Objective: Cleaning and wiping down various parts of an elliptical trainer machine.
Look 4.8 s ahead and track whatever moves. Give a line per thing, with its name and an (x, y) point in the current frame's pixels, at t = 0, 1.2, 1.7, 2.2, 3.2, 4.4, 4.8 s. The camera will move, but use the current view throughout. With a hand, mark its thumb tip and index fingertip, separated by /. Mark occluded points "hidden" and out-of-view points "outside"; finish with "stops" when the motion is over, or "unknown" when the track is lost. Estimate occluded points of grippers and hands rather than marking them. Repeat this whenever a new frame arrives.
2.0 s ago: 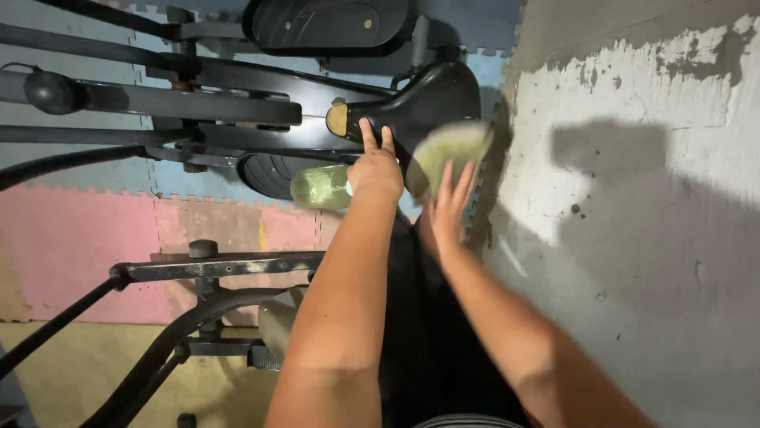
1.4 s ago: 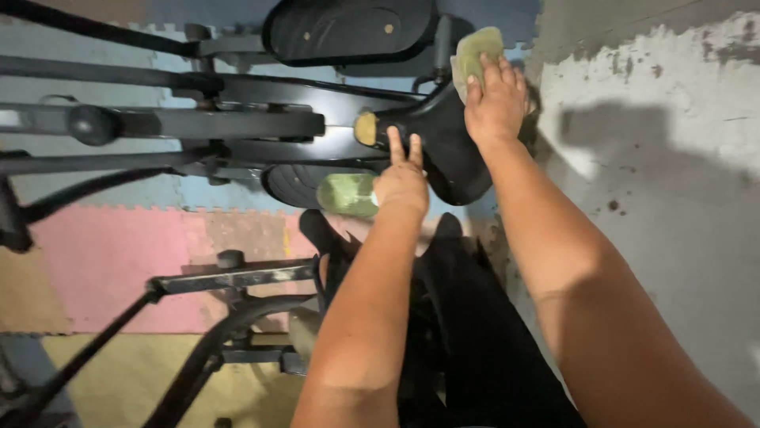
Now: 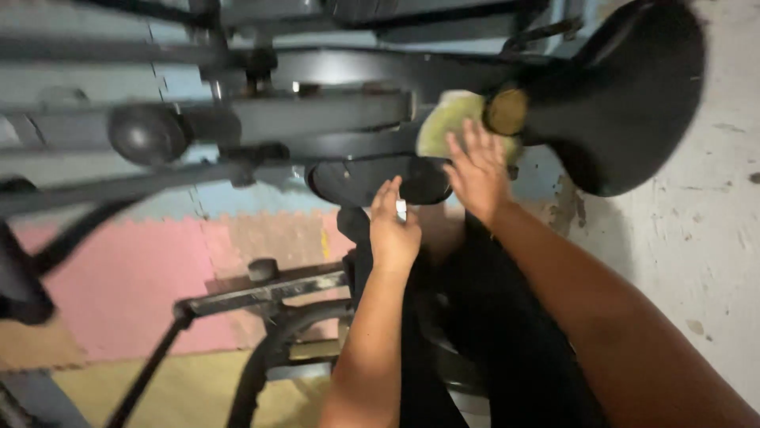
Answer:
yellow-green cleaning cloth: (457, 126) (473, 131) (450, 106) (444, 133) (395, 149) (349, 181) (365, 202)
green spray bottle with white nozzle: (395, 214) (426, 221) (424, 216) (429, 214) (398, 237) (384, 252) (380, 256)
left hand: (409, 211)/(397, 178) (443, 211)/(424, 186) (445, 204)/(422, 180) (443, 201)/(421, 179) (408, 223)/(382, 209) (388, 246)/(372, 243) (389, 244)/(371, 241)
right hand: (446, 169)/(447, 134) (470, 168)/(470, 137) (443, 137)/(433, 107) (441, 175)/(422, 155) (412, 183)/(390, 172) (360, 198)/(339, 189) (376, 213)/(357, 207)

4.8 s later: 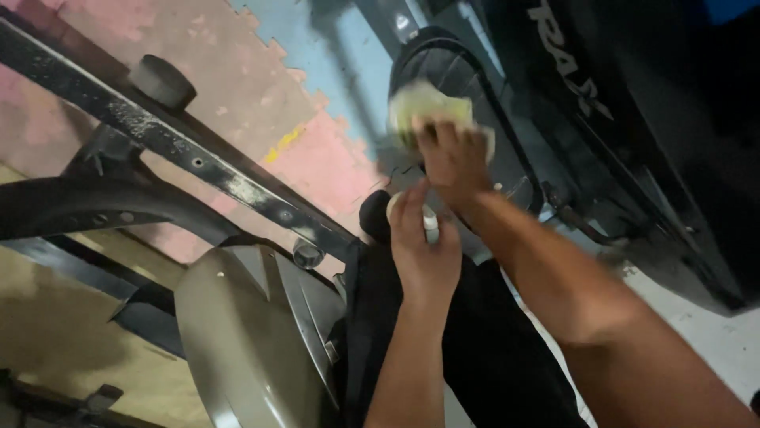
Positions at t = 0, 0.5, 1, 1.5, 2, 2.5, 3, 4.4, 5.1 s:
yellow-green cleaning cloth: (435, 119) (433, 113) (489, 211) (455, 129) (474, 176) (556, 39) (619, 261) (559, 71) (609, 251)
green spray bottle with white nozzle: (413, 216) (410, 218) (419, 230) (431, 241) (429, 248) (491, 281) (556, 296) (514, 229) (498, 229)
left hand: (444, 213)/(425, 182) (437, 213)/(416, 181) (457, 221)/(439, 188) (473, 229)/(455, 196) (458, 255)/(450, 223) (540, 290)/(540, 243) (614, 308)/(630, 253) (613, 206)/(548, 207) (595, 204)/(527, 205)
right hand: (429, 148)/(419, 112) (426, 155)/(424, 117) (466, 230)/(462, 208) (465, 154)/(453, 124) (490, 220)/(480, 189) (557, 104)/(548, 53) (610, 288)/(615, 255) (574, 128)/(543, 68) (616, 261)/(603, 251)

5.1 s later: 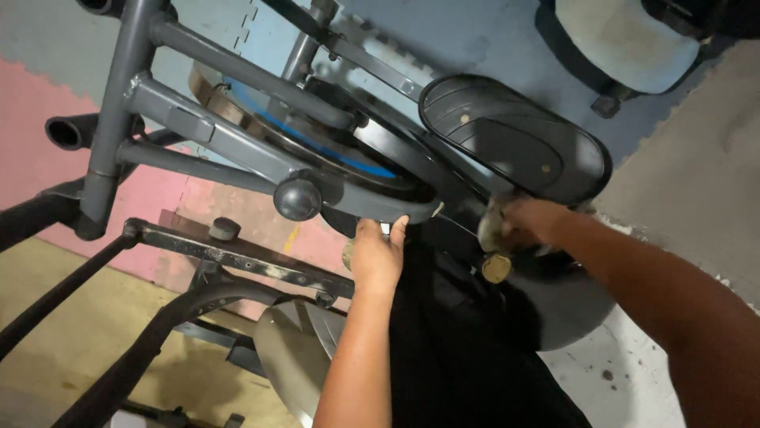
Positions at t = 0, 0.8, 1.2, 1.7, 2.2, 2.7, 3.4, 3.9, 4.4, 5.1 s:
yellow-green cleaning cloth: (496, 226) (507, 229) (533, 210) (438, 142) (532, 195) (517, 190) (550, 168) (546, 168) (467, 132) (462, 141)
green spray bottle with white nozzle: (363, 247) (395, 260) (428, 236) (444, 263) (449, 256) (451, 251) (458, 254) (447, 248) (457, 257) (458, 255)
left hand: (404, 218)/(379, 229) (436, 240)/(420, 234) (453, 228)/(437, 213) (451, 217)/(446, 211) (453, 216)/(448, 209) (454, 212)/(450, 203) (461, 217)/(456, 207) (446, 215)/(441, 205) (454, 223)/(445, 207) (456, 225)/(448, 210)
right hand: (500, 231)/(494, 227) (512, 243)/(506, 240) (539, 213)/(535, 207) (426, 162)/(428, 139) (502, 211)/(520, 206) (500, 205)/(507, 206) (526, 203)/(526, 174) (533, 194)/(534, 167) (456, 154)/(446, 130) (443, 173)/(430, 153)

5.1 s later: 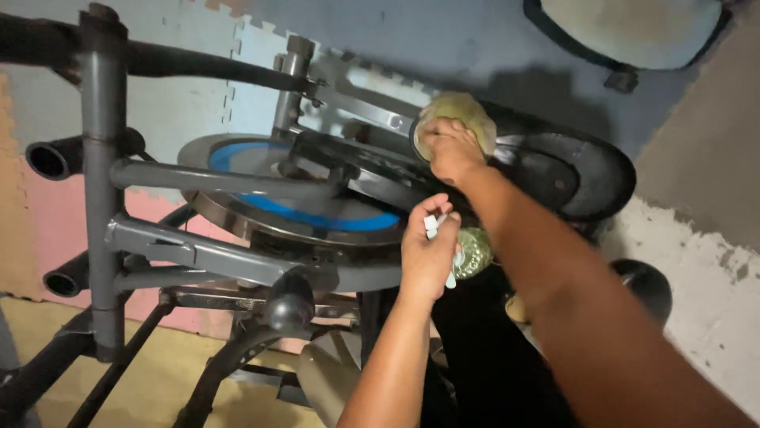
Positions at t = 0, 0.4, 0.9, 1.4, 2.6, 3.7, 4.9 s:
yellow-green cleaning cloth: (456, 122) (549, 161) (518, 123) (450, 186) (264, 203) (204, 148) (229, 191)
green spray bottle with white nozzle: (463, 251) (456, 258) (451, 262) (404, 297) (296, 346) (291, 337) (230, 368)
left hand: (456, 219)/(446, 203) (448, 222)/(440, 206) (453, 222)/(442, 204) (393, 254)/(384, 237) (259, 298)/(261, 287) (268, 298)/(262, 283) (286, 280)/(271, 292)
right hand: (442, 160)/(425, 141) (530, 192)/(515, 179) (506, 146)/(506, 129) (462, 188)/(450, 169) (268, 189)/(277, 191) (224, 184)/(214, 163) (237, 213)/(235, 184)

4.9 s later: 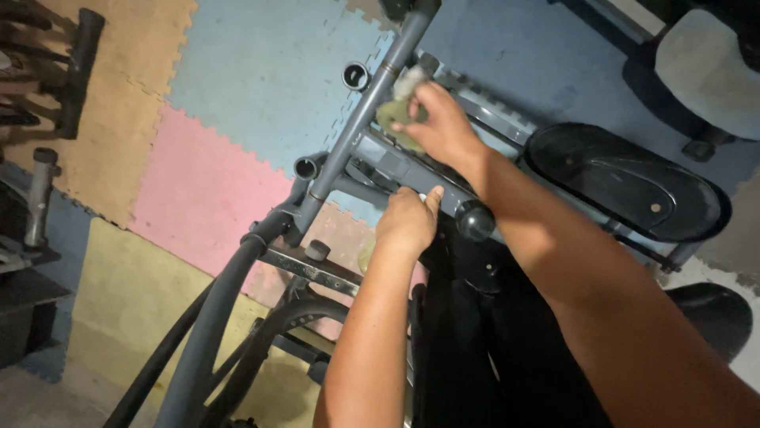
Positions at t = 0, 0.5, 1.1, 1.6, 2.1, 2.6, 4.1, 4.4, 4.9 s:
yellow-green cleaning cloth: (403, 112) (452, 73) (371, 120) (347, 168) (427, 233) (369, 120) outside outside outside
green spray bottle with white nozzle: (373, 254) (404, 218) (376, 233) (378, 238) (385, 255) (398, 292) outside outside outside
left hand: (438, 189)/(411, 203) (428, 195)/(412, 196) (391, 212)/(378, 207) (391, 227)/(376, 219) (396, 234)/(383, 220) (388, 254)/(380, 238) outside outside outside
right hand: (403, 132)/(409, 107) (459, 100)/(467, 70) (377, 146)/(364, 142) (362, 186)/(349, 181) (441, 222)/(428, 214) (379, 156)/(377, 145) outside outside outside

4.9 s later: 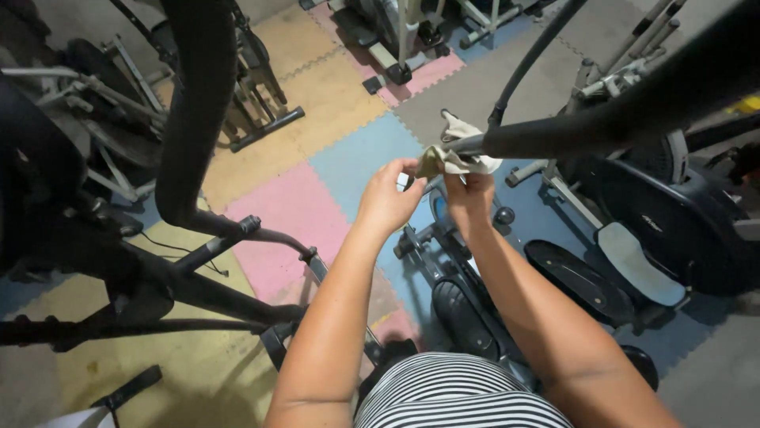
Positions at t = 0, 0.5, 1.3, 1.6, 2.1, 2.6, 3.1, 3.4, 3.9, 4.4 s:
yellow-green cleaning cloth: (457, 152) (432, 182) (465, 138) (541, 127) (491, 60) (491, 54) (497, 73) (498, 88) (557, 25) (497, 82)
green spray bottle with white nozzle: (403, 185) (412, 232) (423, 187) (430, 177) (428, 183) (406, 183) (428, 172) (434, 168) (425, 170) (422, 166)
left hand: (426, 182)/(418, 164) (429, 229)/(419, 213) (448, 186)/(435, 166) (463, 162)/(444, 135) (458, 169)/(432, 140) (441, 172)/(417, 142) (458, 162)/(436, 126) (469, 166)/(447, 129) (445, 165)/(431, 131) (452, 163)/(425, 142)
right hand: (450, 159)/(450, 143) (424, 175)/(426, 168) (461, 157)/(458, 143) (523, 134)/(522, 108) (468, 75)/(481, 23) (465, 63)/(480, 33) (461, 76)/(478, 58) (479, 111)/(478, 71) (488, 57)/(513, 22) (441, 96)/(457, 69)

